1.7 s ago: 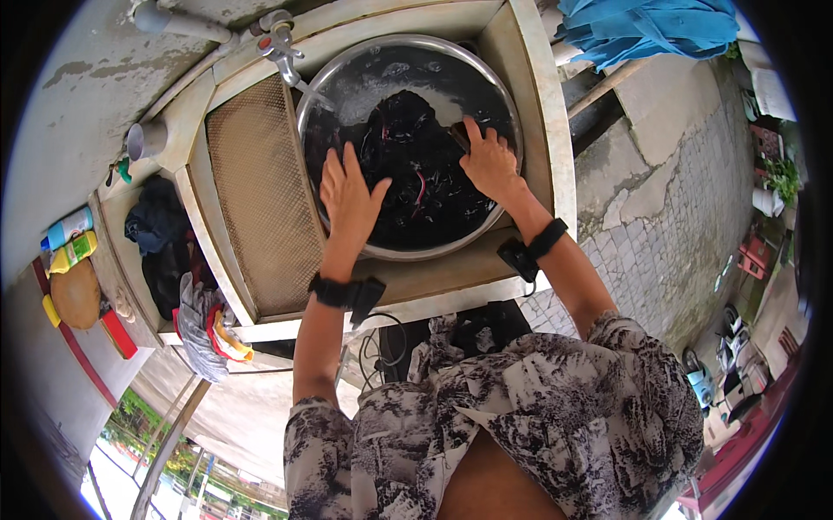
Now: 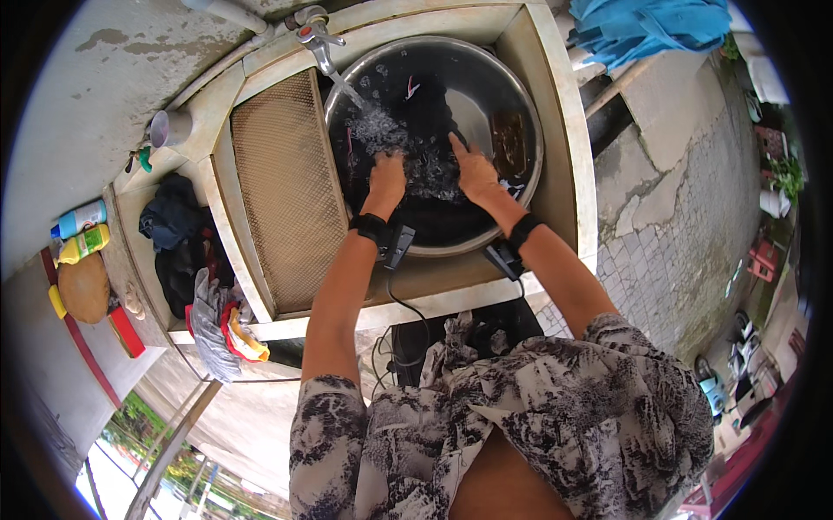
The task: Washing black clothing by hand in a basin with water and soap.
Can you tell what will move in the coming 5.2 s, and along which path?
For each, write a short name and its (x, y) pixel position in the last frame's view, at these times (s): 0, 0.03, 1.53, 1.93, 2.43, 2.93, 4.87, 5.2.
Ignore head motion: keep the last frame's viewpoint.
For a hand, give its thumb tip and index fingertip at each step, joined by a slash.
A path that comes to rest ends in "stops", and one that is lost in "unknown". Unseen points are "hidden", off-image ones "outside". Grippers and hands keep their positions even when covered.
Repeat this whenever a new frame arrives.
black shorts with pink stripe: (419, 146) (416, 144) (302, 185) (300, 206) (300, 206) (300, 206) (313, 206) (315, 215)
brown scrub brush: (509, 140) (509, 140) (509, 140) (509, 140) (502, 129) (480, 163) (274, 294) (243, 128)
left hand: (399, 166)/(397, 148) (395, 166)/(396, 150) (268, 276)/(263, 260) (255, 227)/(248, 221) (189, 115)/(180, 97) (183, 111)/(163, 107) (396, 299)/(384, 269) (399, 296)/(388, 264)
right hand: (466, 169)/(456, 130) (467, 169)/(459, 130) (329, 245)/(318, 225) (442, 192)/(444, 168) (515, 146)/(518, 106) (482, 176)/(498, 153) (294, 188)/(280, 159) (266, 130)/(263, 107)

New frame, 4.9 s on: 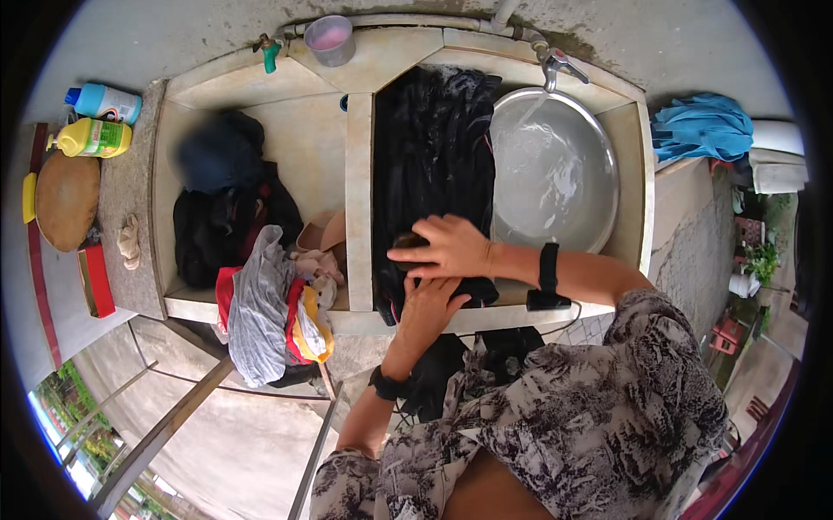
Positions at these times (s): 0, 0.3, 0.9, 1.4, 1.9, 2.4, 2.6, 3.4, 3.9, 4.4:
black shorts with pink stripe: (436, 182) (440, 190) (433, 161) (436, 171) (434, 169) (430, 170) (446, 173) (438, 181) (435, 172) (425, 186)
brown scrub brush: (414, 243) (418, 84) (406, 216) (441, 236) (470, 212) (475, 171) (469, 65) (467, 216) (447, 219) (454, 177)
left hand: (467, 293)/(462, 262) (474, 290)/(472, 257) (471, 288)/(466, 256) (471, 285)/(465, 254) (466, 280)/(459, 253) (463, 274)/(458, 246) (467, 268)/(460, 244) (446, 267)/(452, 248) (437, 275)/(449, 260) (439, 272)/(451, 261)
right hand: (412, 162)/(407, 131) (395, 101)/(396, 80) (404, 214)/(392, 187) (443, 253)/(425, 226) (455, 200)/(446, 168) (451, 194)/(442, 163) (440, 74)/(442, 54) (444, 236)/(433, 205) (431, 247)/(416, 220) (436, 200)/(424, 172)

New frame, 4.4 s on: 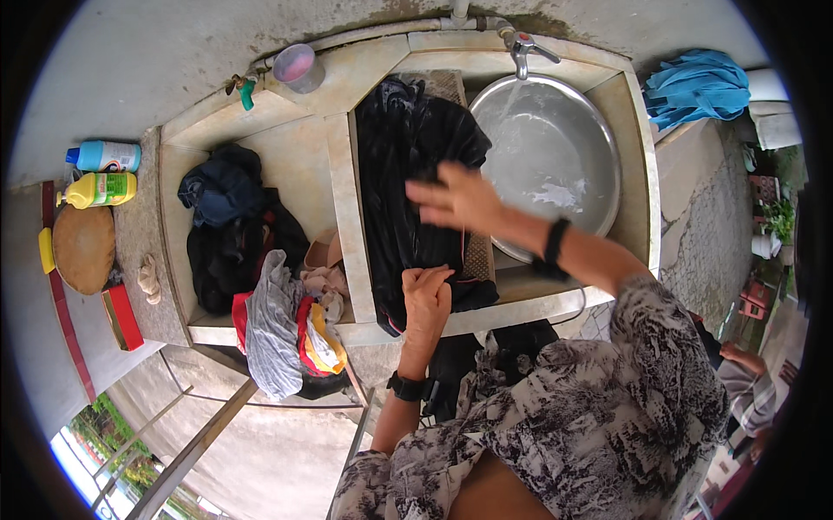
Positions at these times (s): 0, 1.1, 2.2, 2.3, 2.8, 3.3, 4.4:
black shorts with pink stripe: (410, 201) (413, 184) (404, 200) (403, 210) (411, 205) (447, 214) (444, 191)
brown scrub brush: (435, 190) (526, 154) (439, 225) (431, 163) (426, 124) (507, 154) (430, 242)
left hand: (440, 281)/(450, 269) (494, 187)/(491, 155) (452, 270)/(453, 246) (453, 269)/(455, 246) (457, 264)/(460, 235) (539, 255)/(550, 240) (463, 283)/(461, 265)
right hand: (428, 212)/(412, 187) (513, 158)/(533, 135) (438, 232)/(425, 195) (425, 183)/(411, 150) (412, 140)/(407, 112) (498, 158)/(499, 129) (435, 229)/(412, 207)

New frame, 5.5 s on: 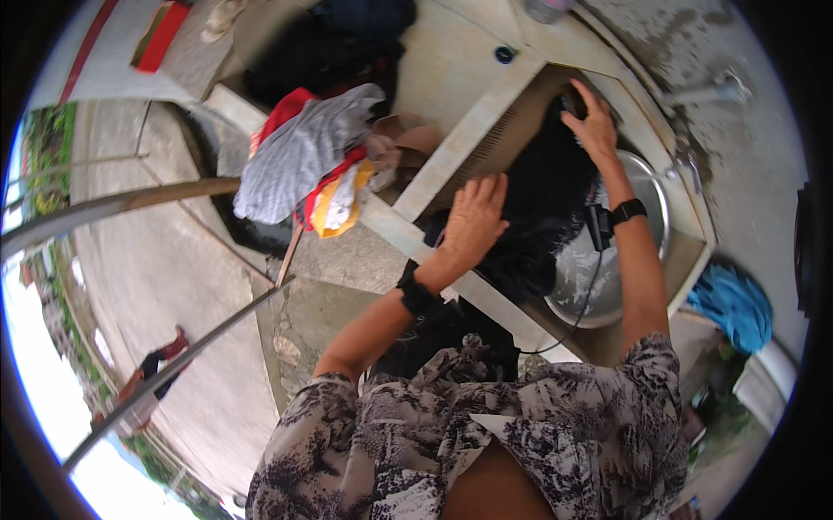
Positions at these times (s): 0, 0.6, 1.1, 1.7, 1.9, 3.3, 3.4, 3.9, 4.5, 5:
black shorts with pink stripe: (534, 201) (555, 199) (516, 180) (516, 180) (516, 180) (541, 172) (532, 195) (528, 192) (536, 188) (536, 193)
brown scrub brush: (574, 103) (665, 107) (597, 169) (585, 267) (585, 261) (496, 195) (526, 159) (547, 119) (573, 84) (574, 88)
left hand: (507, 222)/(513, 172) (497, 216)/(520, 183) (533, 43)/(541, 27) outside (548, 44)/(535, 19) (497, 252)/(506, 232) (498, 253)/(508, 232) (502, 255)/(512, 235) (502, 254)/(512, 233) (503, 255)/(499, 244)
right hand: (566, 110)/(577, 75) (662, 97)/(683, 87) (581, 178)/(603, 150) (576, 267)/(597, 250) (575, 265)/(598, 249) (507, 180)/(506, 148) (513, 172)/(513, 140) (536, 133)/(542, 112) (555, 83)/(563, 69) (555, 91)/(563, 80)

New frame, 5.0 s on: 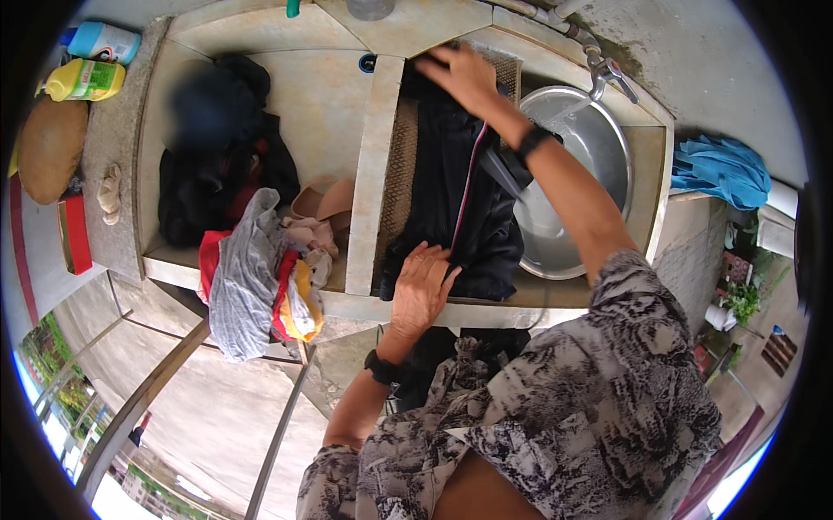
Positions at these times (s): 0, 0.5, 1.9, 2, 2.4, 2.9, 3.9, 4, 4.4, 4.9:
black shorts with pink stripe: (458, 188) (455, 194) (477, 191) (476, 190) (461, 195) (454, 200) (456, 197) (455, 193) (466, 210) (534, 205)
brown scrub brush: (440, 61) (452, 73) (534, 161) (534, 161) (524, 139) (471, 196) (465, 84) (451, 52) (457, 58) (457, 58)
left hand: (458, 266)/(449, 258) (459, 268)/(444, 278) (497, 164)/(482, 129) (499, 155)/(487, 118) (474, 144)/(490, 129) (450, 218)/(464, 198) (462, 214)/(480, 195) (469, 210)/(486, 192) (463, 222)/(467, 190) (524, 218)/(517, 198)
right hand: (421, 77)/(424, 59) (441, 97)/(439, 72) (521, 152)/(537, 142) (523, 152)/(537, 143) (521, 137)/(531, 121) (472, 220)/(466, 181) (448, 125)/(448, 96) (437, 67)/(438, 44) (415, 172)/(415, 130) (578, 190)/(579, 180)

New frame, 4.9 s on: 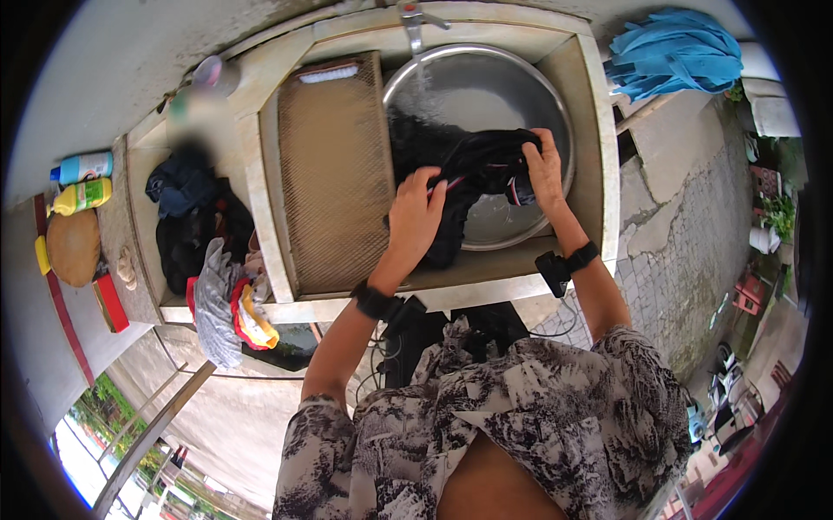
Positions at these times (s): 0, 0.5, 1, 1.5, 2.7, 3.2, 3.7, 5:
black shorts with pink stripe: (462, 175) (455, 162) (476, 158) (509, 152) (509, 153) (513, 137) (492, 150) (475, 166)
left hand: (439, 194)/(429, 175) (472, 175)/(477, 130) (494, 124)/(493, 117) (537, 107)/(523, 122) (510, 134)/(501, 128) (554, 115)/(545, 123) (459, 132)/(448, 123) (429, 172)/(431, 159)
right hand: (513, 144)/(513, 133) (491, 162)/(484, 129) (502, 101)/(477, 116) (530, 110)/(509, 104) (539, 126)/(509, 102) (546, 115)/(520, 108) (544, 175)/(542, 153) (507, 166)/(502, 138)

